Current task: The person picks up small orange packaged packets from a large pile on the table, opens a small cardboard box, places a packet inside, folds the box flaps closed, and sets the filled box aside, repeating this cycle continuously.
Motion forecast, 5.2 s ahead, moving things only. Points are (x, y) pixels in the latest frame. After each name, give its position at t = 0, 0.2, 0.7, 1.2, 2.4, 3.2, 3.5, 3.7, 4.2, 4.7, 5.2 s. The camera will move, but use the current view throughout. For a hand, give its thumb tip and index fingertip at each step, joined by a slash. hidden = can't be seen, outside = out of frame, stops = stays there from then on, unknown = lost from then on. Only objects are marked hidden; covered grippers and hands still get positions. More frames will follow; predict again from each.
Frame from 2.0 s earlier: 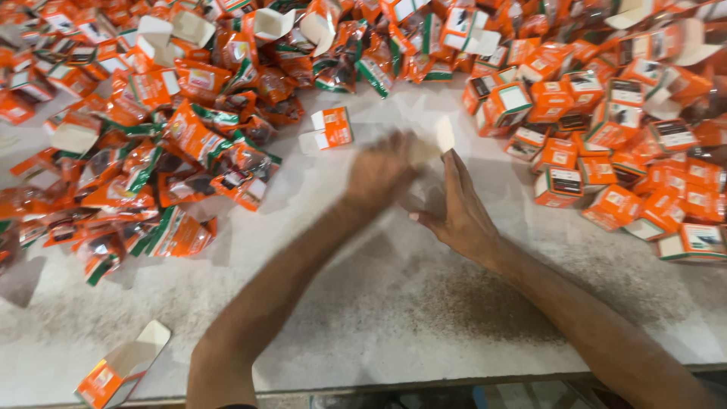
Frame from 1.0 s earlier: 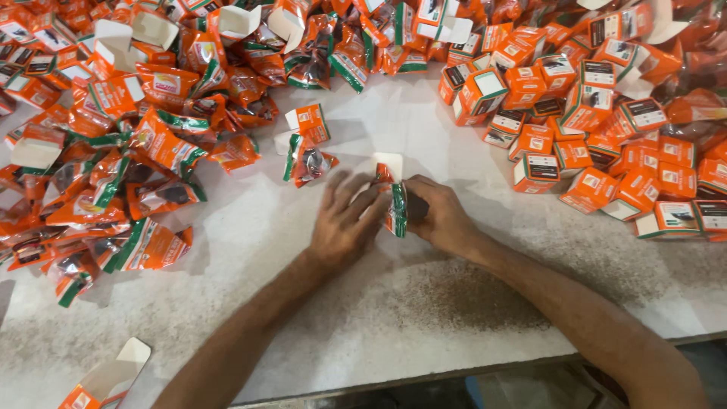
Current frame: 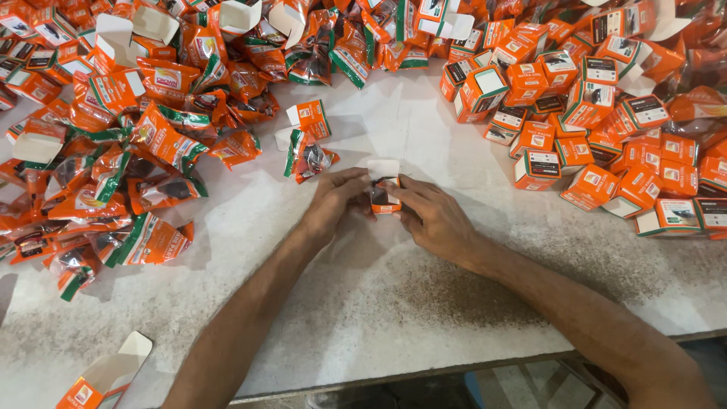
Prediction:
small orange cardboard box: (385, 195) (385, 195) (393, 195) (463, 106) (465, 146) (465, 146) (465, 146) (465, 146) (465, 146) (465, 146) hidden
small orange cardboard box: (310, 119) (310, 119) (310, 119) (310, 119) (402, 194) (385, 197) (386, 198) (386, 197) (392, 197) (382, 193) hidden
orange and green plastic packet: (308, 157) (308, 157) (308, 157) hidden (394, 196) (382, 195) (385, 197) hidden hidden hidden hidden
left hand: (366, 183)/(375, 185) (381, 185)/(380, 175) (388, 206)/(388, 191) (327, 132)/(309, 88) (382, 208)/(391, 184) (384, 187)/(384, 181) (370, 181)/(373, 188) (378, 181)/(378, 170) (386, 208)/(387, 192) (373, 211)/(374, 191) (353, 220)/(352, 194)
right hand: (401, 216)/(389, 186) (400, 216)/(392, 189) (399, 214)/(397, 185) (436, 154)/(464, 115) (394, 226)/(397, 190) (391, 220)/(392, 183) (392, 219)/(391, 188) (392, 219)/(394, 192) (392, 216)/(410, 185) (381, 215)/(384, 159) (465, 110)/(486, 67)

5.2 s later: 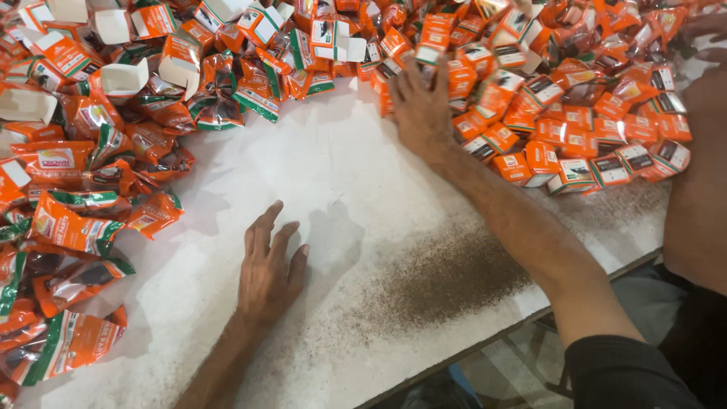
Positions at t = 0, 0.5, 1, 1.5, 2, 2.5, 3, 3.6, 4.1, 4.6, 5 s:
small orange cardboard box: hidden hidden hidden hidden (269, 155) (260, 154) (260, 154) (260, 154) (304, 183) (354, 221) (336, 215)
orange and green plastic packet: hidden hidden hidden hidden hidden hidden hidden (212, 251) (236, 236) (323, 239) (339, 225)
small orange cardboard box: hidden hidden hidden hidden hidden (178, 159) (218, 186) stops
small orange cardboard box: hidden hidden hidden hidden hidden (215, 150) (273, 167) stops
left hand: (304, 251)/(296, 226) (317, 238)/(308, 213) outside (146, 68)/(100, 21) (59, 14)/(20, 17) (217, 76)/(208, 48) (25, 45)/outside (145, 94)/(120, 110) (250, 245)/(240, 218) (324, 264)/(324, 259) (345, 250)/(339, 221)
right hand: (386, 118)/(393, 77) (418, 102)/(424, 69) (368, 212)/(354, 181) (369, 224)/(347, 195) (374, 243)/(354, 215) (365, 233)/(343, 204) (361, 228)/(338, 200) (353, 222)/(343, 180) (310, 205)/(307, 148) (364, 233)/(360, 201) (362, 245)/(353, 220)

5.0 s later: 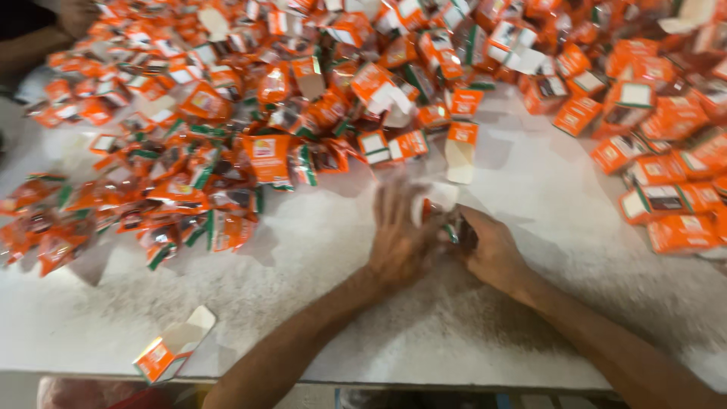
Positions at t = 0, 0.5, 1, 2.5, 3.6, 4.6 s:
small orange cardboard box: (441, 211) (432, 224) (432, 227) (581, 146) stops
small orange cardboard box: (461, 143) (461, 143) (461, 143) (461, 143) (449, 234) (427, 229)
orange and green plastic packet: hidden hidden hidden hidden (328, 150) (425, 230)
left hand: (437, 246)/(444, 216) (425, 221)/(411, 217) (424, 213)/(429, 215) (375, 202)/(378, 164) (327, 170)/(325, 143) (425, 224)/(418, 206)
right hand: (451, 249)/(452, 223) (440, 249)/(456, 204) (438, 249)/(440, 223) (495, 167)/(473, 140) (445, 261)/(449, 207) (431, 257)/(444, 218)

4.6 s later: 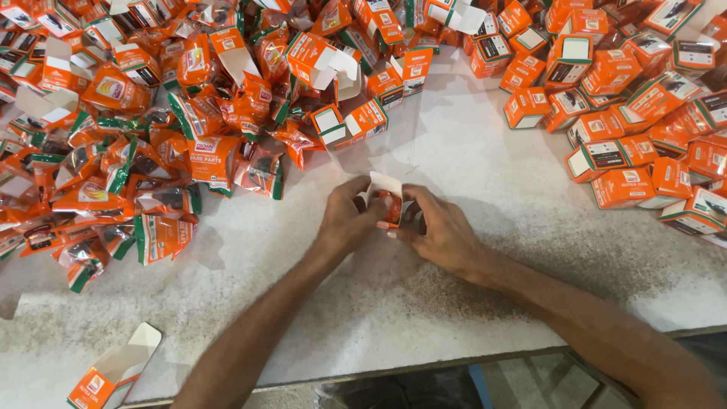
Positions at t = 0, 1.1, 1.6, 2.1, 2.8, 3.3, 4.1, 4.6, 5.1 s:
small orange cardboard box: (385, 207) (394, 204) (394, 204) (528, 107) stops
small orange cardboard box: (329, 125) (329, 125) (329, 125) (341, 127) (392, 209) (398, 210) (386, 207) (396, 208) (455, 162)
orange and green plastic packet: (295, 141) (295, 141) (295, 141) (295, 141) (324, 157) (395, 208) (385, 206) hidden hidden
small orange cardboard box: (366, 119) (366, 119) (366, 119) (408, 135) (424, 133) stops
left hand: (385, 201)/(376, 183) (388, 220)/(387, 200) (389, 232)/(392, 209) (314, 174)/(320, 150) (326, 176)/(327, 158) (386, 204)/(392, 188) (387, 200)/(387, 194) (389, 221)/(388, 202) (374, 209)/(373, 188)
right hand: (393, 234)/(402, 193) (397, 225)/(410, 190) (398, 224)/(394, 198) (392, 211)/(409, 159) (395, 234)/(401, 189) (392, 234)/(396, 188) (395, 230)/(391, 205) (400, 225)/(402, 200) (447, 176)/(450, 162)

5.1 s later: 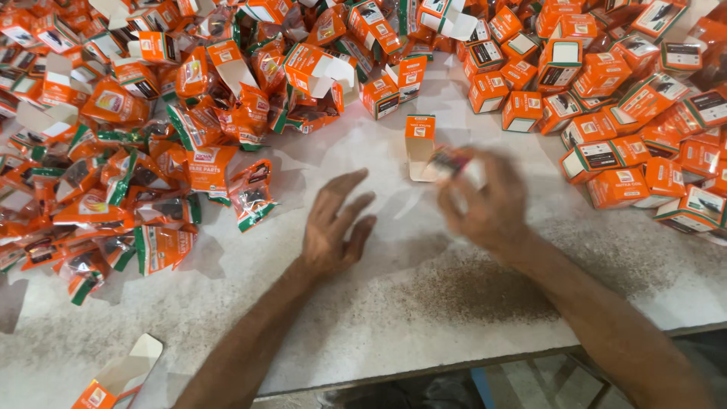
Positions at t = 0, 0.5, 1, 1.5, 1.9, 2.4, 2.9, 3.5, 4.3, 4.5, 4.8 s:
small orange cardboard box: (420, 137) (440, 136) (390, 200) (395, 207) (384, 206) (383, 203) (387, 207) (386, 209) (464, 118) (484, 116) (484, 116)
orange and green plastic packet: (251, 193) (255, 178) (344, 185) (397, 211) (387, 207) (376, 203) hidden hidden hidden hidden hidden
small orange cardboard box: (308, 69) (308, 69) (308, 69) (308, 69) (308, 69) (308, 69) (308, 69) (308, 69) (308, 69) (312, 71) (415, 179)
left hand: (373, 215)/(371, 194) (267, 198)/(268, 170) (341, 207)/(335, 190) (391, 228)/(397, 200) (385, 204)/(356, 168) (383, 212)/(387, 192) (377, 201)/(384, 181) (383, 215)/(382, 203) (334, 160)/(330, 124) (299, 99)/(317, 52) (399, 196)/(394, 150)
right hand: (445, 180)/(446, 166) (445, 153)/(432, 133) (397, 224)/(395, 180) (393, 234)/(403, 195) (389, 232)/(395, 186) (402, 229)/(389, 198) (397, 225)/(401, 199) (397, 224)/(393, 192) (451, 169)/(462, 120) (420, 179)/(437, 130) (402, 192)/(413, 155)

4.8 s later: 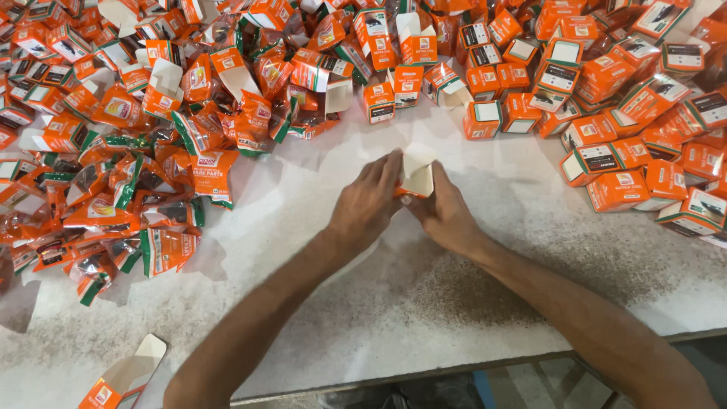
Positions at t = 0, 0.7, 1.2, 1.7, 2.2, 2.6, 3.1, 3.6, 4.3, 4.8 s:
small orange cardboard box: (415, 182) (386, 200) (385, 196) (377, 200) (374, 207) (379, 211) (385, 210) (387, 219) (528, 86) (528, 86)
orange and green plastic packet: (309, 120) (333, 167) (380, 204) (376, 204) (369, 206) hidden hidden hidden hidden hidden
small orange cardboard box: (378, 102) (378, 102) (378, 102) (378, 102) (378, 102) (378, 102) (378, 102) (378, 102) (394, 187) (387, 207)
orange and green plastic packet: hidden (284, 143) (284, 143) (284, 143) (284, 143) (284, 143) (284, 143) (284, 143) (295, 141) (320, 168)
left hand: (400, 199)/(395, 153) (318, 187)/(325, 162) (381, 225)/(385, 201) (374, 201)/(351, 178) (360, 206)/(369, 199) (368, 202)/(372, 192) (381, 219)/(378, 208) (371, 233)/(381, 223) (316, 175)/(307, 143) (323, 184)/(319, 164)
right hand: (403, 194)/(414, 158) (385, 223)/(391, 182) (391, 228)/(388, 189) (380, 231)/(382, 188) (381, 232)/(379, 196) (379, 232)/(386, 197) (387, 225)/(389, 198) (389, 230)/(386, 217) (400, 204)/(409, 158) (384, 238)/(394, 190)

